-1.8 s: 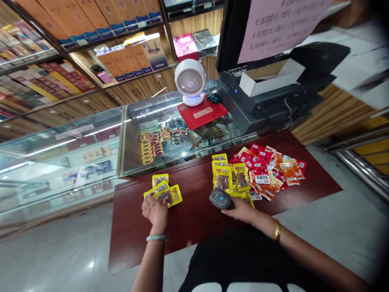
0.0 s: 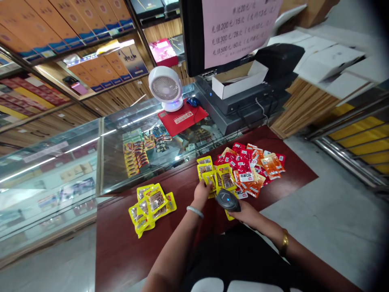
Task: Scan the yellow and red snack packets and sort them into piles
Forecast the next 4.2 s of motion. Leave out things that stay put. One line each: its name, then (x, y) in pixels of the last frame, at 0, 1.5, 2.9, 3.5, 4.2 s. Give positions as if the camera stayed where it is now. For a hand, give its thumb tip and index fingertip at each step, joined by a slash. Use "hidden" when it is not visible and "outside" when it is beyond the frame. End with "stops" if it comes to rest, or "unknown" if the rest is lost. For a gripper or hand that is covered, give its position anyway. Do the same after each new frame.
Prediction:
gray handheld barcode scanner: (228, 200) (210, 202) (207, 205) (219, 201) (203, 211)
yellow snack packet: (210, 181) hidden (162, 188) (162, 188) hidden
yellow snack packet: hidden (212, 183) (153, 203) (163, 196) (163, 196)
right hand: (227, 213)/(225, 204) (212, 213)/(209, 203) (210, 218)/(206, 206) (219, 212)/(217, 203) (207, 225)/(201, 213)

